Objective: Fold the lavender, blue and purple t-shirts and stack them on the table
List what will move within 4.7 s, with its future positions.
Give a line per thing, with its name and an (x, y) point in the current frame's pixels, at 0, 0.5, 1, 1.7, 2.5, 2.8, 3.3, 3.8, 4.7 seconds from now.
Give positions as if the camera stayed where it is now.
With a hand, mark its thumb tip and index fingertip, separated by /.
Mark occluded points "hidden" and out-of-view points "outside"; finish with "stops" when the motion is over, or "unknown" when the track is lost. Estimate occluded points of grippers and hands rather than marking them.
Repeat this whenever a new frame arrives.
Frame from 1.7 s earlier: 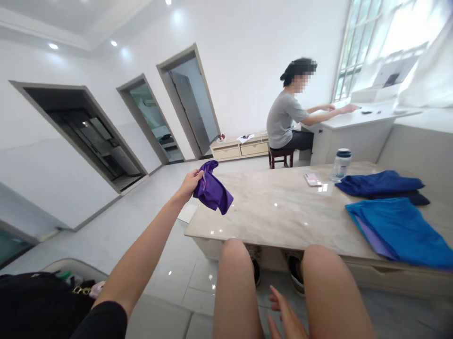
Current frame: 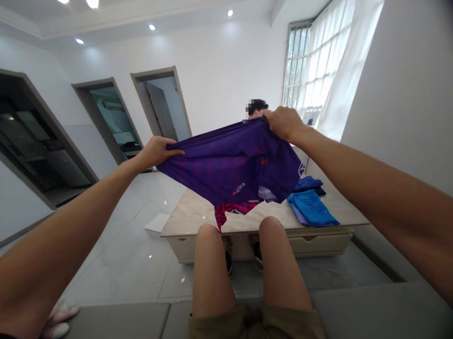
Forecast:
purple t-shirt: (232, 169) (228, 195) (240, 180) (227, 202) (241, 212) (242, 215) (243, 216) (235, 199) (228, 203)
left hand: (183, 151)/(178, 151) (202, 176)/(198, 177) (237, 184)/(241, 187) (225, 208)/(225, 209) (225, 224)/(220, 229) (221, 208)/(222, 209) (224, 207)/(222, 208) (201, 182)/(199, 184) (188, 209)/(191, 210)

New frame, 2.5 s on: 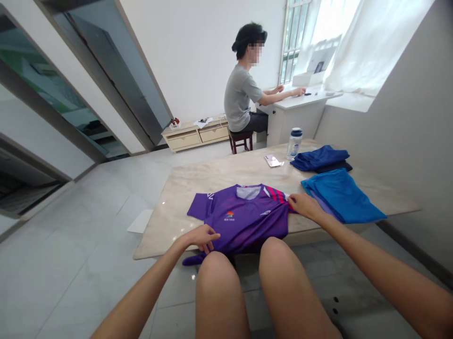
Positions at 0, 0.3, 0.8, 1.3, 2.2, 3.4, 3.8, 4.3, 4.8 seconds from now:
purple t-shirt: (244, 222) (243, 226) (247, 229) (234, 214) (230, 238) (234, 228) (233, 228) (233, 222) (226, 218)
left hand: (221, 235)/(216, 240) (214, 208)/(215, 208) (218, 201)/(215, 202) (171, 187)/(169, 189) (152, 241)/(160, 239) (204, 221)/(196, 214) (207, 212)/(203, 204) (211, 199)/(207, 190) (191, 224)/(191, 220)
right hand: (287, 199)/(288, 205) (278, 196)/(277, 194) (273, 195)/(276, 197) (281, 161)/(281, 160) (306, 202)/(300, 199) (256, 211)/(256, 203) (248, 201)/(249, 192) (240, 193)/(239, 183) (276, 196)/(275, 194)

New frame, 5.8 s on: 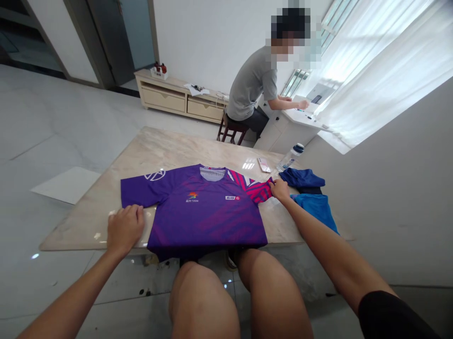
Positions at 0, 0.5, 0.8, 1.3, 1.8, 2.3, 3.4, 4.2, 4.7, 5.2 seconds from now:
purple t-shirt: (207, 213) (205, 217) (205, 217) (209, 218) (210, 216) (217, 216) (214, 222) (217, 190) (217, 183) (219, 183)
left hand: (141, 208)/(140, 216) (142, 209)/(141, 217) (140, 211)/(139, 219) (126, 200)/(123, 202) (140, 184)/(134, 189) (193, 162)/(187, 163) (197, 198)/(194, 198) (188, 132)/(186, 130) (193, 189)/(197, 182) (194, 205)/(200, 207)
right hand: (269, 182)/(271, 183) (254, 181)/(253, 180) (269, 207)/(269, 214) (264, 208)/(263, 215) (264, 207)/(261, 212) (265, 207)/(262, 212) (244, 200)/(246, 197) (248, 135)/(244, 135) (251, 181)/(245, 178) (258, 192)/(253, 191)

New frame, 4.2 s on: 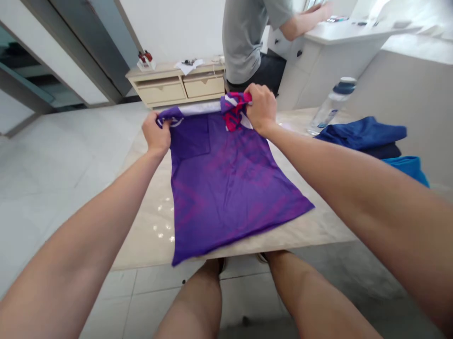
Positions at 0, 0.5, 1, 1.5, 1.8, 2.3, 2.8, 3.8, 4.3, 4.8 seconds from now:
purple t-shirt: (228, 181) (226, 174) (227, 174) (224, 175) (218, 177) (221, 199) (230, 213) (229, 213) (223, 217) (233, 221)
left hand: (169, 121)/(165, 119) (195, 189)/(199, 179) (198, 209)/(206, 209) (196, 211)/(201, 210) (185, 208)/(188, 210) (182, 239)/(183, 238) (183, 209)/(180, 213) (199, 215)/(199, 213) (307, 227)/(291, 217) (304, 219)/(298, 220)
right hand: (248, 96)/(243, 98) (268, 161)/(259, 160) (281, 174)/(274, 174) (279, 186)/(272, 182) (263, 190)/(257, 190) (272, 217)/(268, 215) (271, 190)/(279, 192) (275, 196)/(289, 199) (279, 195)/(287, 201) unknown

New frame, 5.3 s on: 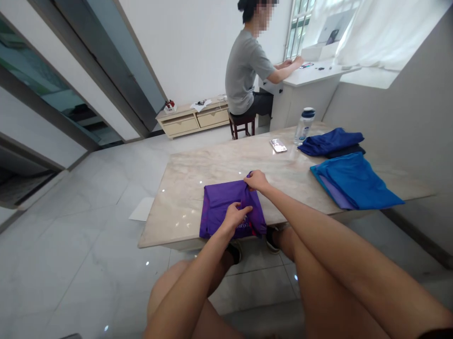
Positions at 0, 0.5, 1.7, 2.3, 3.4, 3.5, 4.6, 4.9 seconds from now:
purple t-shirt: (230, 207) (227, 211) (225, 212) (223, 214) (221, 222) (221, 218) (225, 218) (225, 218)
left hand: (252, 206)/(244, 207) (228, 213)/(218, 208) (207, 211)/(203, 207) (212, 205)/(212, 209) (191, 218)/(189, 217) (196, 221)/(198, 215) (222, 240)/(212, 210) (222, 239)/(213, 210)
right hand: (244, 181)/(245, 183) (221, 188)/(222, 190) (241, 197)/(244, 201) (233, 209)/(237, 208) (243, 188)/(242, 189) (247, 198)/(245, 200) (247, 215)/(245, 218) (253, 218)/(252, 219)

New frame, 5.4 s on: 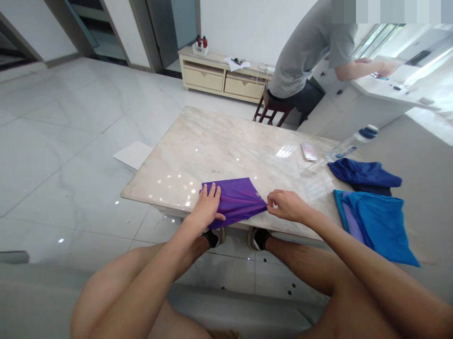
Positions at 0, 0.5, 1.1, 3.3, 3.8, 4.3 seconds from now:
purple t-shirt: (232, 202) (226, 202) (225, 203) (411, 228) (381, 220) outside
left hand: (222, 219)/(220, 188) (203, 217)/(203, 197) (198, 201)/(195, 189) unknown
right hand: (270, 209)/(271, 211) (256, 182)/(254, 180) (232, 190)/(237, 184) outside (361, 207)/(375, 195) (359, 303)/(355, 266)

